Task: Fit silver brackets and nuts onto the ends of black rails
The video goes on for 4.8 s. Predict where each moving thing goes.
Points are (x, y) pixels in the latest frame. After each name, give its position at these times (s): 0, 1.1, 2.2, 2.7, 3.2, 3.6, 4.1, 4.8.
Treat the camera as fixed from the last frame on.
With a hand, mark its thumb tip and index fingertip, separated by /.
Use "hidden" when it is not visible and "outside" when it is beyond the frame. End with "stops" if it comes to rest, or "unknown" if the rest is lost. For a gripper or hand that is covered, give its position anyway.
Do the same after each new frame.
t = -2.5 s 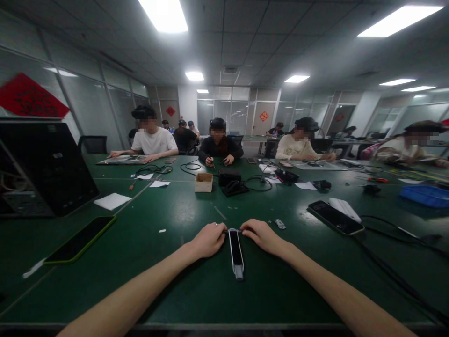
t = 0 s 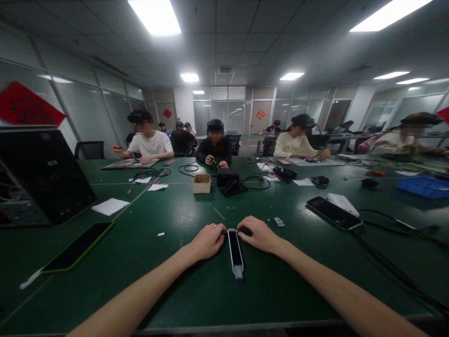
small clear plastic bag of hardware: (279, 222) (279, 222) (258, 237) (273, 218) (281, 219) (279, 221) hidden hidden
right hand: (240, 234)/(238, 231) (240, 234)/(239, 231) (258, 231)/(261, 232) (272, 211)/(275, 214) (286, 213)/(288, 216) (282, 216)/(285, 220) (268, 219)/(266, 221) (265, 234)/(263, 233)

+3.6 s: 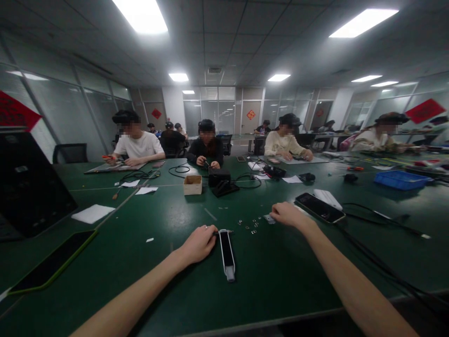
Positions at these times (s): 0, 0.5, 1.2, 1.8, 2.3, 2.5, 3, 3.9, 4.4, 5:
right hand: (272, 214)/(275, 218) (259, 218)/(257, 220) (256, 233)/(255, 232) (255, 237)/(255, 238) (233, 238)/(233, 239) (227, 241)/(227, 243) (236, 228)/(235, 228) (235, 233)/(233, 233) (241, 224)/(239, 224) (259, 223)/(257, 224)

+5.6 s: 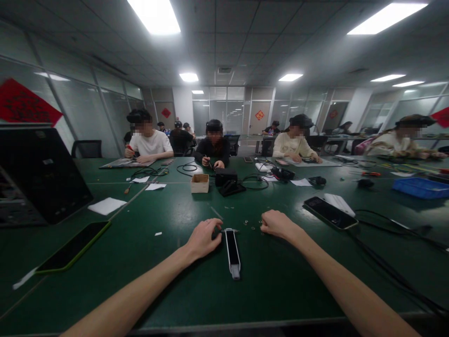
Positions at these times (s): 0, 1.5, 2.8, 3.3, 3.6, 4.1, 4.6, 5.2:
left hand: (219, 235)/(222, 227) (224, 240)/(226, 240) (220, 234)/(222, 233) stops
right hand: (265, 227)/(266, 229) (231, 239)/(232, 239) (239, 233)/(237, 233) (239, 232)/(237, 233) (238, 232)/(236, 233) (238, 233)/(236, 233) (260, 216)/(259, 217) (262, 222)/(261, 223)

